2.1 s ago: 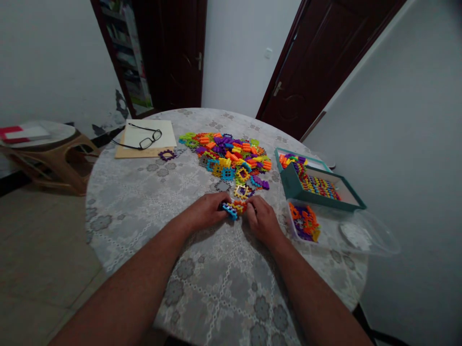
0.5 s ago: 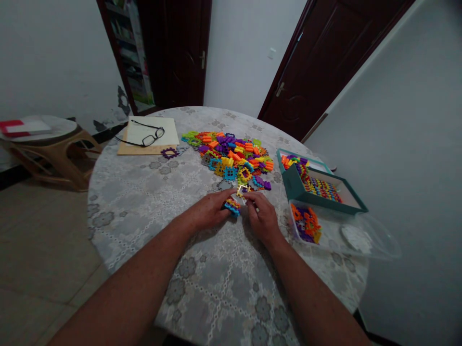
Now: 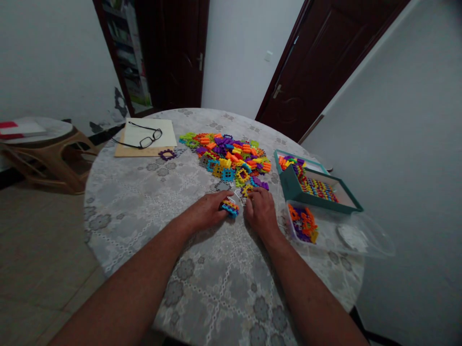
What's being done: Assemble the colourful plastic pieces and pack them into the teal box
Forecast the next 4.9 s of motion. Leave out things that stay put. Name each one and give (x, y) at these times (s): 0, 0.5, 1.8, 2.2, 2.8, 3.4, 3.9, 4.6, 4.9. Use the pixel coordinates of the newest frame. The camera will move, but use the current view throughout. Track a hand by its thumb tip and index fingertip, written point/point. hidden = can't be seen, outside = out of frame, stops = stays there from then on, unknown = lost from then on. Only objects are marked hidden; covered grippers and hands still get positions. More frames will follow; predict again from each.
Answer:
yellow square frame piece: (247, 191) (234, 202) hidden hidden hidden hidden hidden hidden hidden
purple square frame piece: hidden (247, 192) (246, 192) (247, 195) (234, 199) (232, 200) hidden hidden hidden
right hand: (250, 201)/(247, 198) (242, 209)/(238, 209) (249, 199)/(247, 194) (249, 203)/(246, 201) (240, 204)/(238, 206) (239, 207)/(233, 200) (235, 213)/(233, 198) (235, 216)/(232, 196) (235, 217)/(233, 200)

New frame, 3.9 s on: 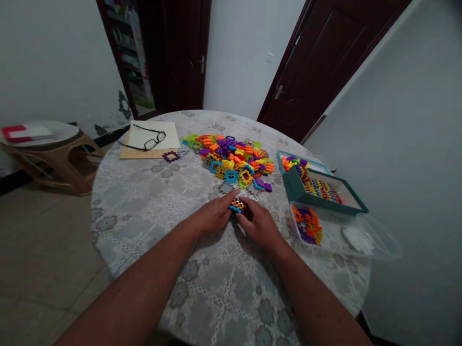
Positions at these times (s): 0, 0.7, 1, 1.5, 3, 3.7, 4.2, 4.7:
multicoloured stack of square pieces: (238, 205) (236, 207) (236, 208) (238, 207) hidden (309, 175) stops
grey square piece: hidden hidden hidden hidden hidden hidden (227, 187) (231, 198)
left hand: (230, 211)/(242, 191) (231, 214)/(240, 192) (230, 216)/(241, 195) (229, 212)/(241, 199) (236, 211)/(240, 200) (236, 210)/(240, 202) (215, 188)/(219, 178) (231, 207)/(236, 199)

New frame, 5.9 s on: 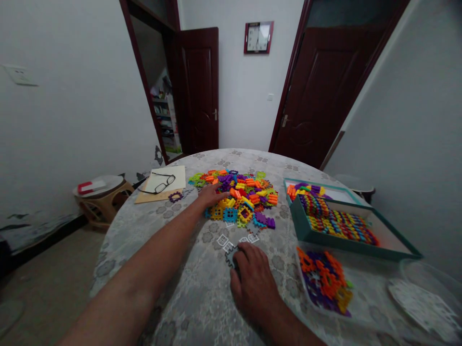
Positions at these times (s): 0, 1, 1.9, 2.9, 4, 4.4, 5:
grey square piece: (232, 258) hidden (265, 238) (239, 256) hidden hidden hidden
blue and grey stack of square pieces: hidden hidden hidden (246, 268) (233, 284) (229, 296) (232, 295)
left hand: (230, 194)/(222, 187) (235, 234)/(236, 220) (226, 251)/(232, 239) (233, 259)/(239, 246) (221, 291)/(223, 285) (224, 297)/(228, 291) (226, 301)/(226, 296)
right hand: (239, 271)/(233, 259) (245, 266)/(241, 250) (263, 247)/(265, 229) (243, 271)/(233, 249) (244, 289)/(247, 288) (237, 297)/(237, 298) (243, 286)/(236, 261)

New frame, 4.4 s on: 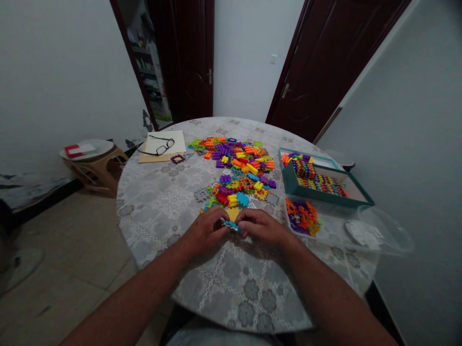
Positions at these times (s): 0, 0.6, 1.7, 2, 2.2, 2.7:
blue solid square piece: (243, 200) (243, 200) (246, 195) (249, 203) (242, 215) (234, 216)
left hand: (227, 227)/(230, 224) (229, 230)/(228, 227) (230, 226)/(232, 222) (229, 225)/(232, 220) (228, 225)/(231, 215) (226, 225)/(232, 207)
right hand: (238, 225)/(237, 227) (240, 223)/(235, 207) (249, 202)/(249, 200) (252, 204)/(248, 199) (245, 213)/(241, 211) (239, 227)/(231, 217)

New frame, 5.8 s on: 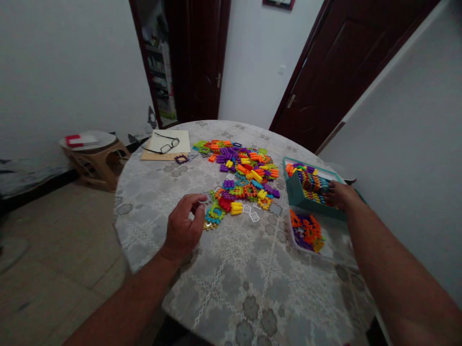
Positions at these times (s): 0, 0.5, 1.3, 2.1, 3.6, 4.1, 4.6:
yellow ridged piece: (236, 208) (236, 208) hidden (261, 211) (263, 208) (253, 192) (246, 179)
red square piece: (225, 205) (225, 205) (243, 210) stops
lime green square piece: (216, 212) (216, 212) (232, 206) (208, 194) (215, 195) stops
left hand: (201, 205)/(205, 199) (217, 228)/(213, 200) (234, 211)/(233, 207) (205, 195)/(214, 184) (214, 192)/(216, 191) stops

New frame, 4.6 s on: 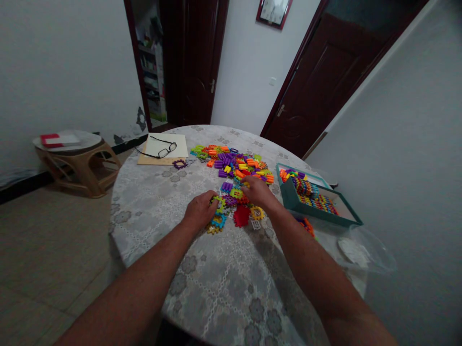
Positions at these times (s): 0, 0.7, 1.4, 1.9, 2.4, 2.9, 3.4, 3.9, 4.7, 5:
yellow ridged piece: (245, 185) (227, 184) (253, 176) (309, 167) hidden hidden hidden hidden hidden hidden
purple ridged piece: (270, 197) (270, 197) (270, 197) (270, 197) (270, 197) (269, 195) (264, 194) (266, 192) (300, 171) hidden
right hand: (243, 188)/(240, 183) (225, 190)/(226, 185) (244, 179)/(243, 173) (301, 160)/(305, 161) (311, 157)/(313, 158) (273, 196)/(268, 195) (264, 204)/(265, 200) (270, 200)/(267, 197) (298, 170)/(295, 167) (240, 223)/(235, 219)

